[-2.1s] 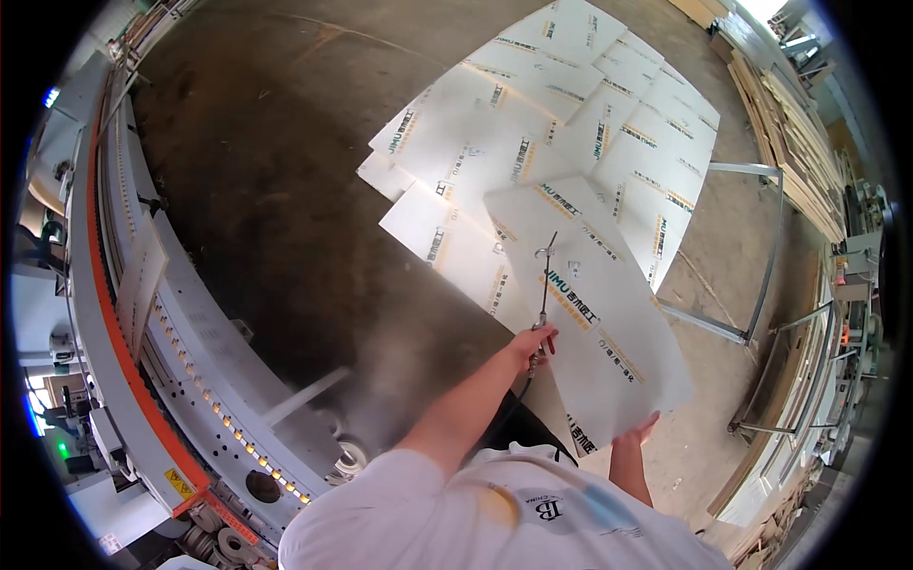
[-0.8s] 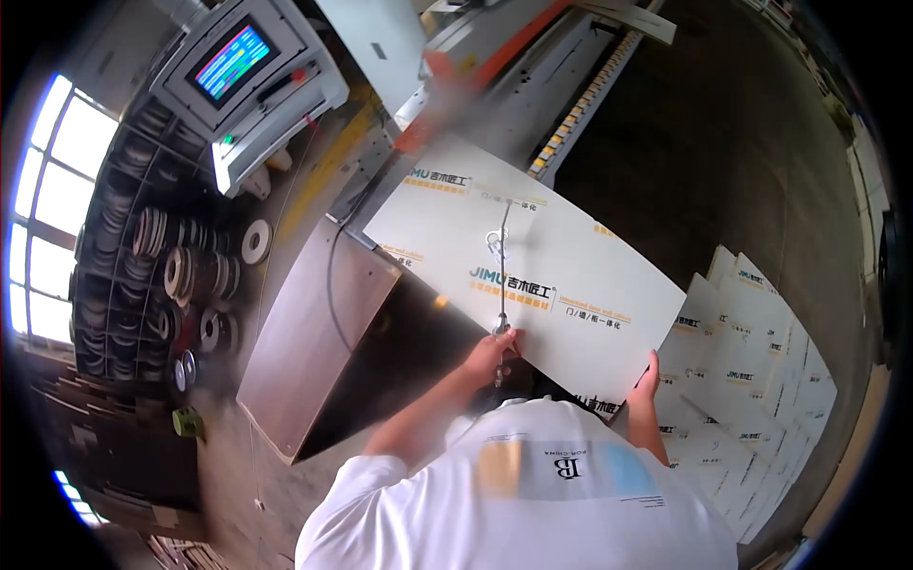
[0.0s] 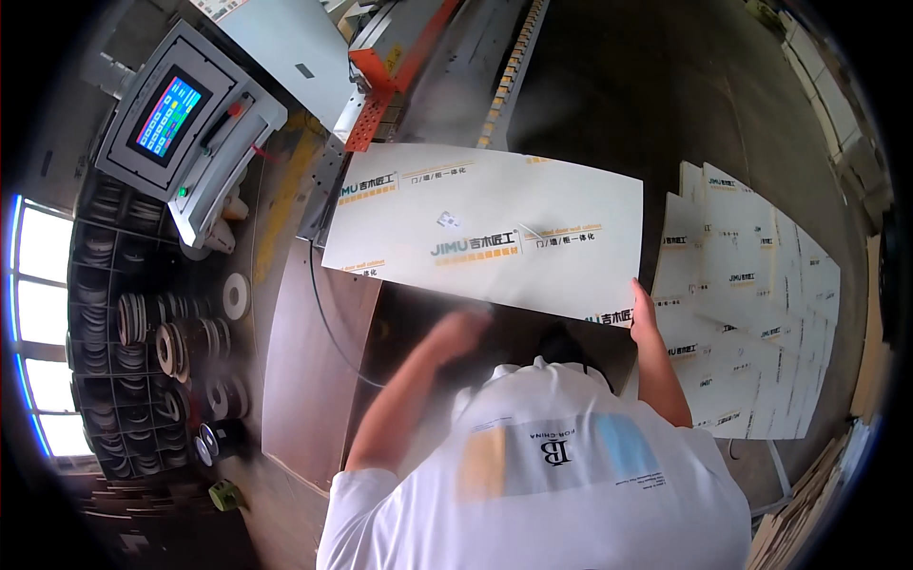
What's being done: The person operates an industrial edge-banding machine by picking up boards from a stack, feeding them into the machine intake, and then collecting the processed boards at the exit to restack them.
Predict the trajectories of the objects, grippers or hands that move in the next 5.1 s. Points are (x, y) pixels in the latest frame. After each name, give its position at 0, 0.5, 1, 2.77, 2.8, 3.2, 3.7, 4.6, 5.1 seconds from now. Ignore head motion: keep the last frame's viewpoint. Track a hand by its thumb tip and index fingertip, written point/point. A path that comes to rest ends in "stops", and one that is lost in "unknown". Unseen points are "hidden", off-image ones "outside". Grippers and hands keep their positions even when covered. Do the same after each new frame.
metal air blow gun with hose: (488, 302) (445, 356) (383, 373) (344, 376) (341, 376) (395, 327) (407, 352) (436, 205) (505, 253)
long white JIMU board: (492, 228) (496, 230) (504, 233) (505, 230) (506, 228) (500, 224) (498, 239) (506, 176) (590, 1)
left hand: (477, 324)/(473, 329) (438, 365)/(431, 374) (394, 393)/(387, 399) (369, 385)/(364, 394) (360, 383)/(359, 391) (408, 338)/(410, 349) (421, 359)/(421, 367) (452, 206)/(459, 208) (515, 264)/(493, 255)
right hand: (638, 283)/(628, 283) (639, 283)/(631, 286) (644, 287)/(639, 290) (644, 286)/(642, 293) (644, 287)/(644, 293) (647, 280)/(643, 285) (622, 305)/(605, 307) (622, 224)/(611, 232) (657, 231)/(638, 232)

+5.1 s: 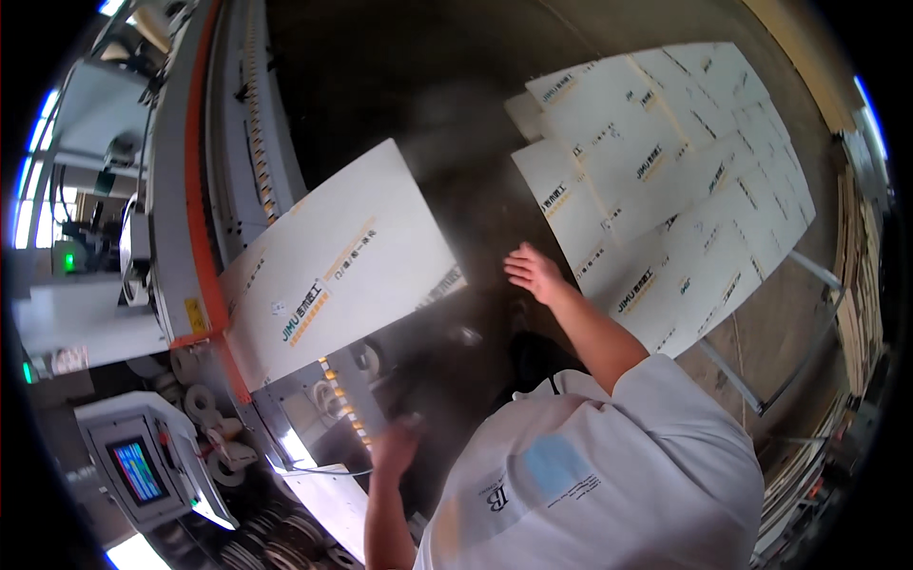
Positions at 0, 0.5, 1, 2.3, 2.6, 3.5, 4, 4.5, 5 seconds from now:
metal air blow gun with hose: (411, 419) (415, 419) (416, 413) (428, 392) (407, 388) (250, 542) (483, 363) (545, 291) (535, 323)
short white JIMU board: (621, 150) (621, 150) (586, 163) (572, 153) (577, 195) (610, 261) (615, 282) (621, 280) (591, 274)
left hand: (423, 425)/(406, 423) (431, 426)/(416, 428) (430, 414)/(417, 420) (439, 395)/(426, 400) (422, 389)/(413, 396) (272, 532)/(268, 524) (473, 371)/(473, 358) (550, 294)/(562, 302) (546, 326)/(560, 333)
right hand: (528, 245)/(513, 255) (629, 245)/(628, 250) (563, 236)/(566, 237) (553, 221)/(548, 222) (592, 299)/(586, 302) (654, 350)/(643, 344) (655, 358)/(644, 349) (681, 368)/(669, 365) (693, 345)/(680, 345)

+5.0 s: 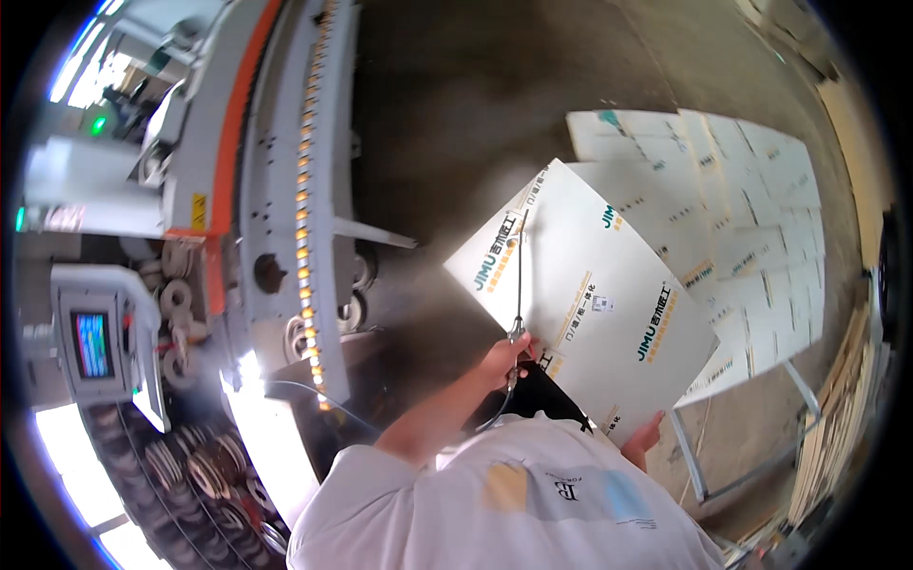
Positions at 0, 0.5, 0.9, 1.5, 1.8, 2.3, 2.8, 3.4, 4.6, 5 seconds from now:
metal air blow gun with hose: (516, 328) (389, 391) (309, 428) (380, 398) (303, 426) (332, 485) (324, 498) (301, 476) (315, 456) (327, 444)
short white JIMU board: (588, 302) (396, 348) (345, 358) (326, 363) (329, 358) (337, 359) (342, 358) (339, 352) (317, 358) (315, 309)
left hand: (526, 335)/(537, 347) (395, 399)/(414, 397) (315, 427)/(323, 433) (369, 414)/(367, 410) (319, 436)/(323, 441) (338, 492)/(340, 493) (332, 502)/(333, 505) (307, 475)/(316, 481) (321, 455)/(327, 460) (334, 449)/(337, 454)
right hand: (657, 408)/(644, 404) (578, 342)/(566, 347) (494, 366)/(498, 364) (474, 372)/(474, 364) (471, 359)/(468, 354) (483, 364)/(487, 364) (484, 373)/(493, 365) (484, 371)/(493, 358) (448, 373)/(447, 372) (446, 320)/(446, 321)

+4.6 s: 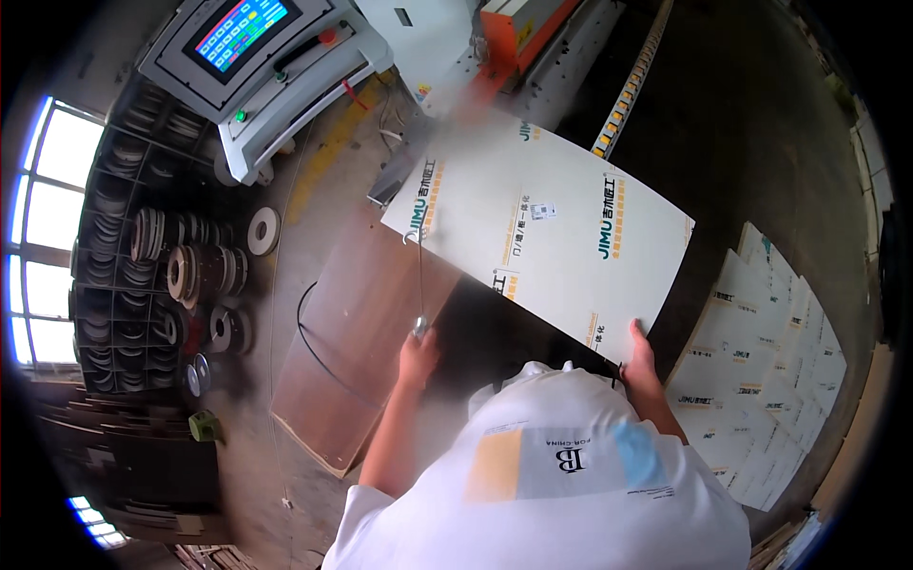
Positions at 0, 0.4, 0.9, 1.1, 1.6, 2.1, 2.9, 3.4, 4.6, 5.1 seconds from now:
metal air blow gun with hose: (421, 325) (449, 320) (524, 308) (546, 314) (593, 337) (664, 302) (670, 352) (637, 349) (589, 372) (421, 383)
short white JIMU board: (542, 228) (573, 188) (619, 137) (690, 98) (690, 98) (690, 98) (690, 98) (690, 98) hidden hidden
long white JIMU board: hidden hidden (715, 336) (715, 336) (715, 336) (705, 343) (713, 383) (672, 321) (570, 258) (567, 245)
left hand: (433, 328)/(432, 337) (456, 329)/(451, 337) (498, 333)/(489, 319) (531, 328)/(522, 314) (592, 346)/(580, 338) (662, 322)/(652, 322) (670, 360)/(667, 367) (641, 363)/(632, 369) (581, 382)/(568, 381) (436, 392)/(434, 401)
right hand: (635, 320)/(619, 320) (656, 279)/(640, 281) (672, 236)/(658, 233) (669, 311)/(658, 308) (611, 428)/(605, 426) (629, 425)/(616, 423) (622, 497)/(608, 486) (675, 469)/(660, 463) (708, 358)/(694, 355) (717, 343)/(705, 340)

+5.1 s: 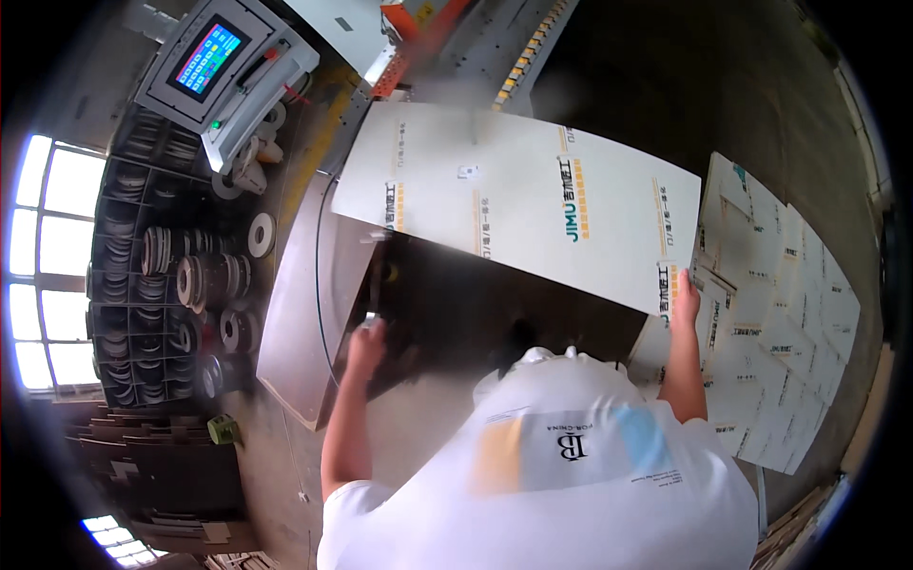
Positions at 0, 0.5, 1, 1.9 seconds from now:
metal air blow gun with hose: (371, 318) (361, 327) (451, 288) (425, 249)
long white JIMU board: (521, 197) (541, 206) (520, 200) (531, 222)
left hand: (384, 326)/(385, 337) (375, 327)/(376, 340) (456, 296)/(454, 307) (440, 249)/(444, 248)
right hand: (685, 270)/(673, 271) (684, 305)/(674, 311) (682, 292)/(672, 297) (683, 309)/(672, 305)

